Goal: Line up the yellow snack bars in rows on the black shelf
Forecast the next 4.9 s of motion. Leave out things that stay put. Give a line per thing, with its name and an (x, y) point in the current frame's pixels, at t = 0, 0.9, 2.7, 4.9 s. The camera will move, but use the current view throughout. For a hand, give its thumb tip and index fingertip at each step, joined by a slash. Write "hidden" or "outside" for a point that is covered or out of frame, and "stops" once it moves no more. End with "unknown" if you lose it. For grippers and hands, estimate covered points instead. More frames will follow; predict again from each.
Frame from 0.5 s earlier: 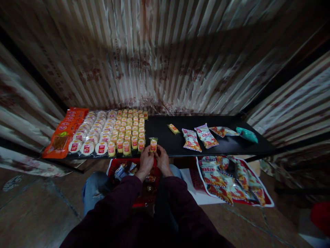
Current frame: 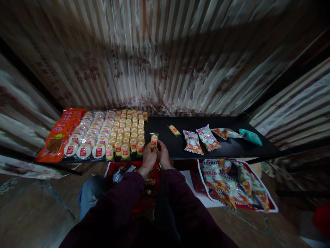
yellow snack bar: (154, 141) (152, 128) (148, 121) (147, 121)
left hand: (154, 149)/(153, 142) (154, 132)/(155, 130) unknown
right hand: (155, 147)/(156, 141) (154, 133)/(153, 129) (150, 125)/(148, 121) (150, 127)/(148, 122)

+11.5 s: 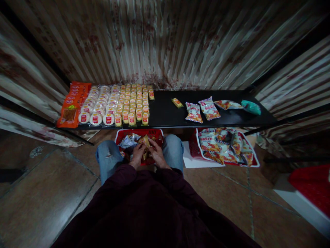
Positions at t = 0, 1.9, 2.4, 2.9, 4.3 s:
yellow snack bar: (145, 143) (142, 145) (143, 145) (145, 143) (154, 135)
left hand: (148, 144)/(147, 143) (142, 146)/(144, 143) (143, 146)/(144, 143) (144, 146)/(144, 145) (149, 142)/(151, 136)
right hand: (149, 147)/(147, 140) (147, 146)/(144, 144) (146, 147)/(145, 143) (150, 149)/(147, 146) (156, 139)/(156, 134)

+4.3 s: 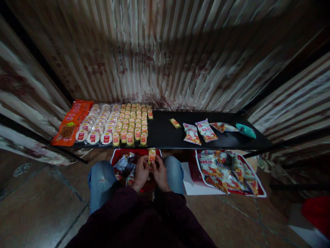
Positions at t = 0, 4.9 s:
yellow snack bar: (152, 156) (151, 119)
right hand: (153, 161)/(154, 155) (152, 120)/(150, 117)

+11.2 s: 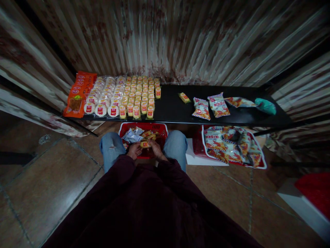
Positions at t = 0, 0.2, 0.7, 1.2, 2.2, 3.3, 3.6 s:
yellow snack bar: (145, 145) (149, 140) (150, 138) (153, 135) (156, 132) (150, 133) (150, 134)
left hand: (142, 143)/(141, 142) (144, 144)/(143, 141) (148, 143)/(146, 141) (152, 142)/(150, 139) unknown

